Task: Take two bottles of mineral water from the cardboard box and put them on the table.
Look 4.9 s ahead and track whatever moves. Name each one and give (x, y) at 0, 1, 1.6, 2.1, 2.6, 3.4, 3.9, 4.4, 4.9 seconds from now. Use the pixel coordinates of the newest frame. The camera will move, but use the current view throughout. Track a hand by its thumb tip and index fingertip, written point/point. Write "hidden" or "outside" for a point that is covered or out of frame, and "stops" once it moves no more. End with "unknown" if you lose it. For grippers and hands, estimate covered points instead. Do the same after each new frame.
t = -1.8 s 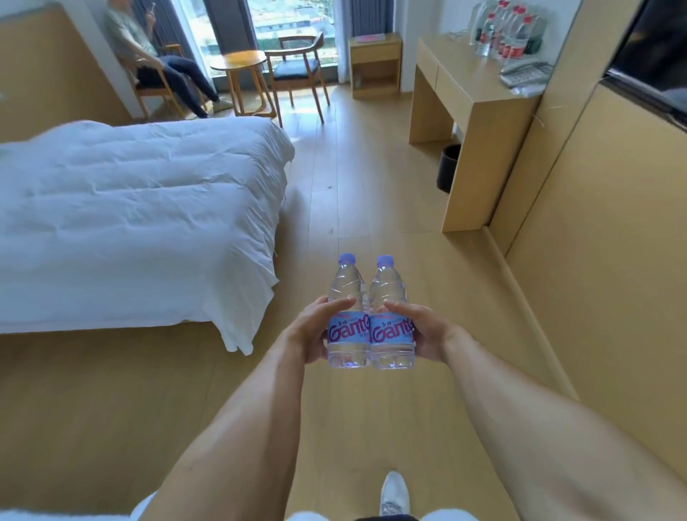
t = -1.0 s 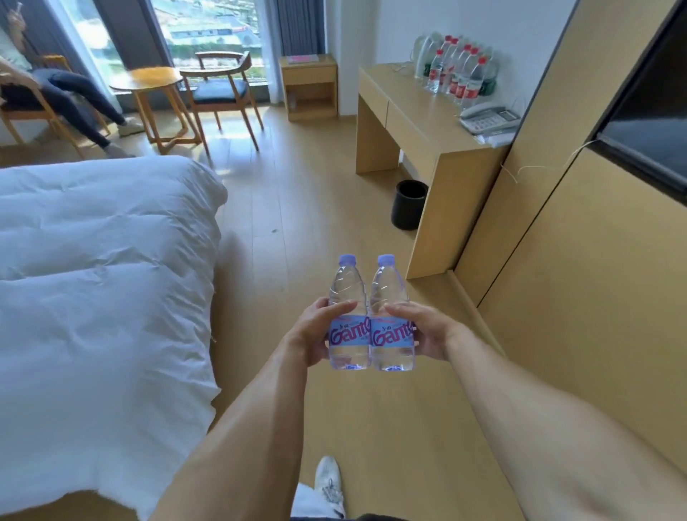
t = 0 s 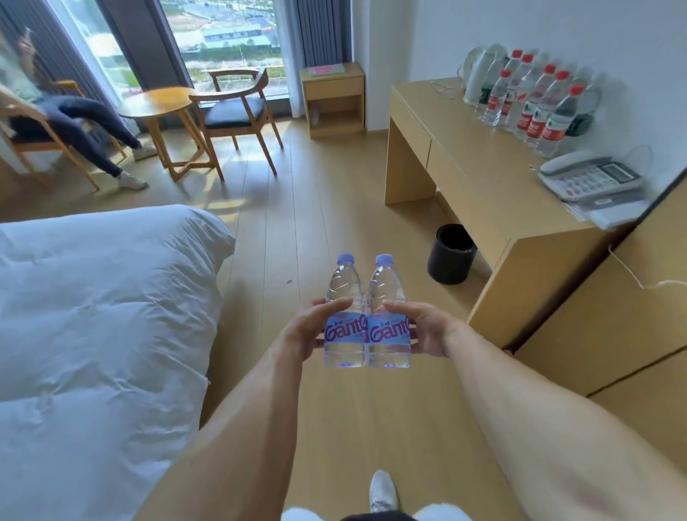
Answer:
Ganten water bottle with purple cap: (345, 315) (353, 160) (388, 112) (451, 96) (487, 97) (486, 91) (500, 91) stops
Ganten water bottle with purple cap: (388, 315) (381, 168) (410, 123) (470, 111) (502, 107) (500, 109) (500, 108) (501, 109) (514, 106)
left hand: (354, 303)/(349, 307) (358, 150)/(354, 156) (391, 101)/(389, 109) (453, 91)/(457, 96) (478, 102)/(498, 99) (487, 101)/(510, 77) (498, 102)/(518, 80) (502, 94)/(520, 77) (505, 89)/(513, 79)
right hand: (380, 309)/(378, 314) (369, 155)/(373, 165) (403, 111)/(408, 120) (464, 103)/(470, 110) (490, 107)/(511, 105) (493, 108)/(512, 100) (493, 108)/(515, 99) (498, 110)/(514, 104) (511, 108)/(530, 102)

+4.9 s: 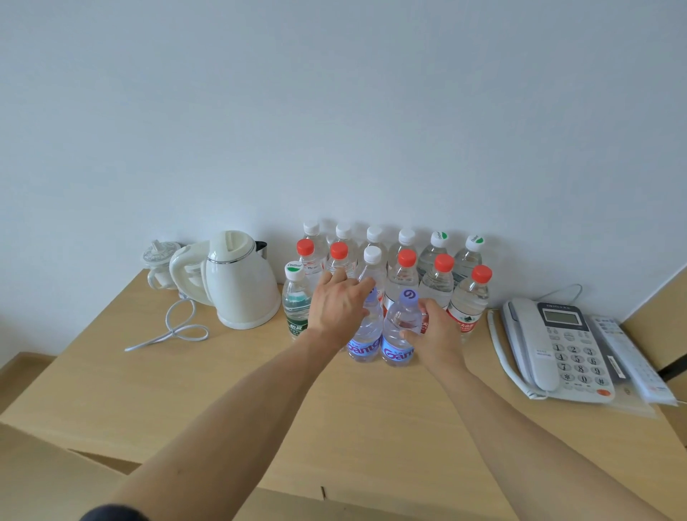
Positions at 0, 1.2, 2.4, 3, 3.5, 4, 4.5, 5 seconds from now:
Ganten water bottle with purple cap: (403, 329) (403, 329) (400, 331) (402, 332) (429, 364) (429, 364) hidden hidden
left hand: (361, 313)/(360, 294) (366, 291)/(365, 285) (355, 292)/(371, 282) (363, 295)/(369, 286) (487, 325)/(478, 306) outside unknown
right hand: (402, 333)/(415, 307) (401, 319)/(413, 308) (424, 329)/(411, 290) (409, 322)/(416, 287) (546, 368)/(557, 350) outside unknown

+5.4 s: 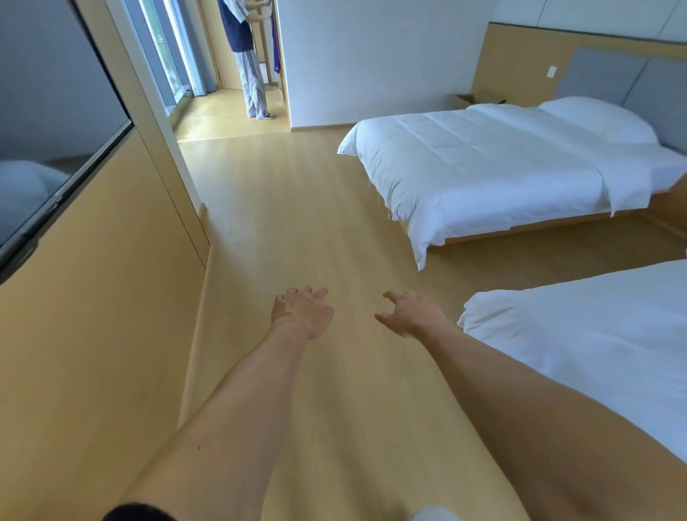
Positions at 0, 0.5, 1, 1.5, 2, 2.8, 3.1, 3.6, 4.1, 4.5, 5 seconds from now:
left hand: (327, 303)/(322, 291) (326, 233)/(321, 228) (330, 189)/(324, 188) (309, 156)/(307, 156) (291, 136)/(289, 137) (290, 109)/(287, 111) (289, 101)/(288, 103) (288, 92)/(288, 93) (294, 77)/(294, 78) (304, 75)/(305, 76) (318, 67)/(321, 68)
right hand: (376, 310)/(386, 292) (357, 240)/(365, 232) (346, 193)/(352, 189) (323, 158)/(331, 156) (309, 141)/(316, 140) (300, 115)/(305, 114) (298, 106)/(304, 105) (295, 95)/(301, 95) (300, 82)/(305, 84) (309, 79)/(314, 81) (322, 68)/(328, 69)

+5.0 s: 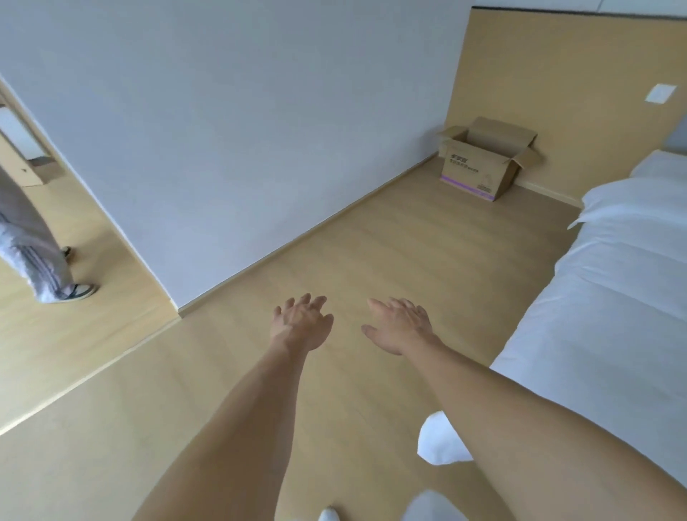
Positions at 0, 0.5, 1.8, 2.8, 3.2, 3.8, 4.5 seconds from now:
left hand: (328, 312)/(322, 295) (372, 238)/(370, 229) (430, 129)/(432, 130) (453, 97)/(454, 98) (469, 88)/(471, 90) (482, 86)/(485, 87) (494, 117)/(496, 120)
right hand: (362, 324)/(371, 299) (397, 249)/(408, 237) (443, 138)/(456, 136) (465, 103)/(473, 103) (480, 95)/(489, 96) (491, 91)/(499, 93) (502, 119)/(510, 125)

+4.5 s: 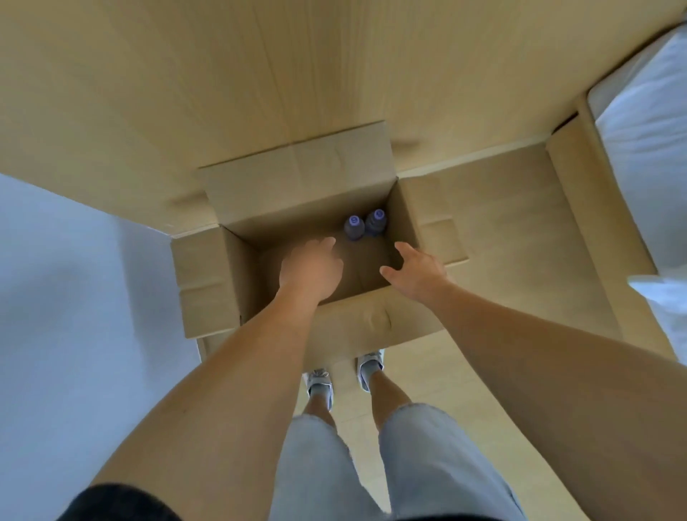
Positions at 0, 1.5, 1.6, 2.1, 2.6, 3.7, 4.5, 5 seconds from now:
Ganten water bottle with purple cap: (354, 228) (330, 246) (323, 252) (321, 254) (322, 253) (323, 248) (288, 220) (287, 175)
Ganten water bottle with purple cap: (376, 222) (376, 222) (376, 222) (372, 220) (361, 240) (352, 249) (336, 223) (364, 196)
left hand: (338, 256)/(330, 236) (329, 246)/(328, 237) (321, 252)/(321, 243) (326, 264)/(319, 241) (326, 264)/(318, 240) (328, 238)/(327, 241) (300, 214)/(296, 215) (309, 173)/(301, 166)
right hand: (380, 263)/(397, 239) (364, 236)/(381, 221) (364, 234)/(381, 218) (367, 221)/(382, 209) (358, 249)/(367, 229) (341, 238)/(341, 239) (322, 207)/(321, 216) (342, 169)/(345, 185)

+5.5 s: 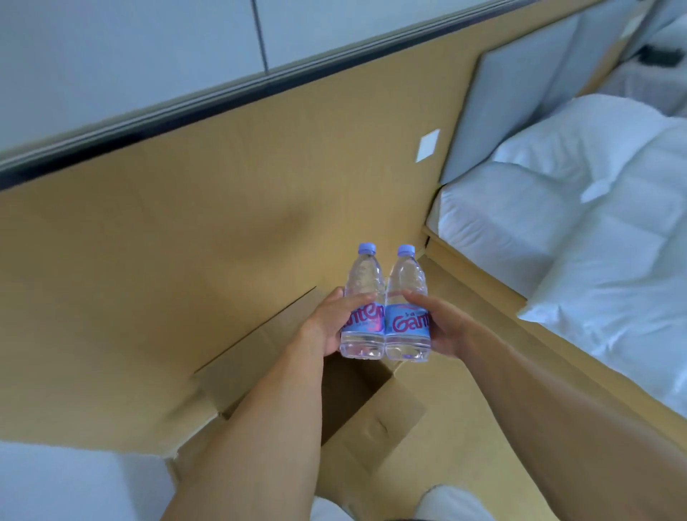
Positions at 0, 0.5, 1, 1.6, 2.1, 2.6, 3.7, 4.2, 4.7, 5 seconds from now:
Ganten water bottle with purple cap: (364, 305) (571, 343) outside outside outside hidden hidden hidden hidden hidden
Ganten water bottle with purple cap: (407, 307) (633, 371) outside outside outside hidden hidden hidden hidden hidden
left hand: (378, 299)/(364, 296) (600, 342)/(575, 338) outside outside outside unknown
right hand: (397, 297)/(392, 300) (627, 355)/(591, 356) outside outside outside unknown

